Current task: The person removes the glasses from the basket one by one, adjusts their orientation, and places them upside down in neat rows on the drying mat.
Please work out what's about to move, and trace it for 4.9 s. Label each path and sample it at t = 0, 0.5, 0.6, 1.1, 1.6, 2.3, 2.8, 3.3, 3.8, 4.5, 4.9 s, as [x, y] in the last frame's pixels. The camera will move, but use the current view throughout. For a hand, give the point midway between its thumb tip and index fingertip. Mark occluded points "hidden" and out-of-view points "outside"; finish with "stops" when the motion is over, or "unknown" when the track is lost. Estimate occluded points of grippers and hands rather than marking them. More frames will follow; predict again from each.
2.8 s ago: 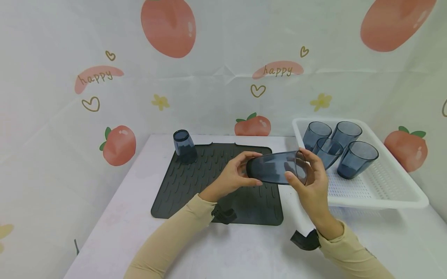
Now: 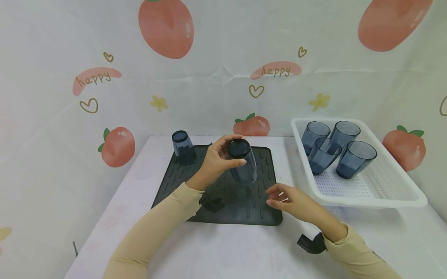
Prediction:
blue translucent drinking glass: [242, 161] [232, 150] [230, 147] [221, 139] [218, 140] [216, 146] stops
left hand: [241, 149] [230, 136] [228, 134] [221, 126] [217, 126] [216, 132] [214, 135] stops
right hand: [265, 199] [265, 208] stops

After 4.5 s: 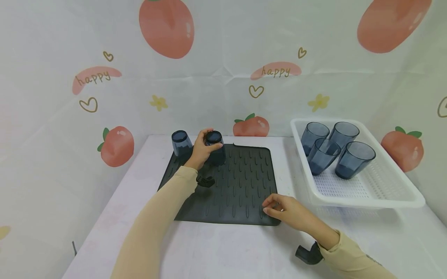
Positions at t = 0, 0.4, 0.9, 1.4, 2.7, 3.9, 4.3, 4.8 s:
right hand: [262, 210] [263, 209] [265, 202] [269, 190] [342, 131] [373, 122] [373, 125] [369, 127]

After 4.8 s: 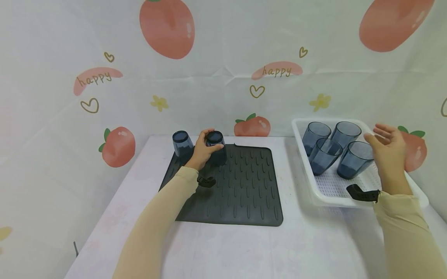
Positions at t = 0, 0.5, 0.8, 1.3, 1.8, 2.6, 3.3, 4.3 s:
blue translucent drinking glass: [357, 160] [357, 160] [357, 160] [357, 160] [356, 160] [356, 161] [356, 161] [355, 169]
right hand: [372, 128] [364, 131] [360, 137] [359, 140] [357, 142] [355, 146] [355, 147] [354, 157]

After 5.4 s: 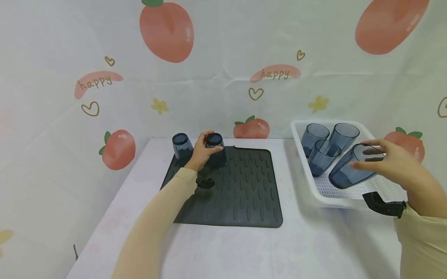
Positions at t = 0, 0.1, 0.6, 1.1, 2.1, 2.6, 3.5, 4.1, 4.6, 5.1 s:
blue translucent drinking glass: [355, 166] [355, 165] [350, 157] [334, 153] [313, 154] [306, 155] [291, 158] [283, 162] [275, 169] [268, 172]
left hand: [215, 139] [215, 139] [216, 140] [216, 139] [213, 130] [213, 129] [219, 141] [232, 157] [244, 169] [249, 174]
right hand: [357, 153] [357, 151] [356, 145] [341, 145] [321, 146] [315, 146] [300, 149] [294, 154] [288, 161] [282, 165]

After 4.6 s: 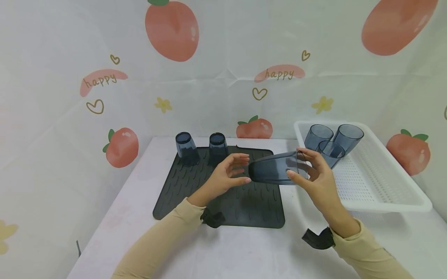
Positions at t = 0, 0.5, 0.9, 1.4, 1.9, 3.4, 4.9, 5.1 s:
blue translucent drinking glass: [279, 169] [271, 172] [268, 173] [264, 175] [262, 174] [246, 172] [242, 155] [244, 152]
left hand: [247, 169] [252, 174] [253, 175] [251, 179] [247, 175] [240, 158] [242, 143] [244, 139]
right hand: [292, 162] [286, 165] [284, 166] [279, 168] [276, 172] [270, 202] [271, 224] [271, 224]

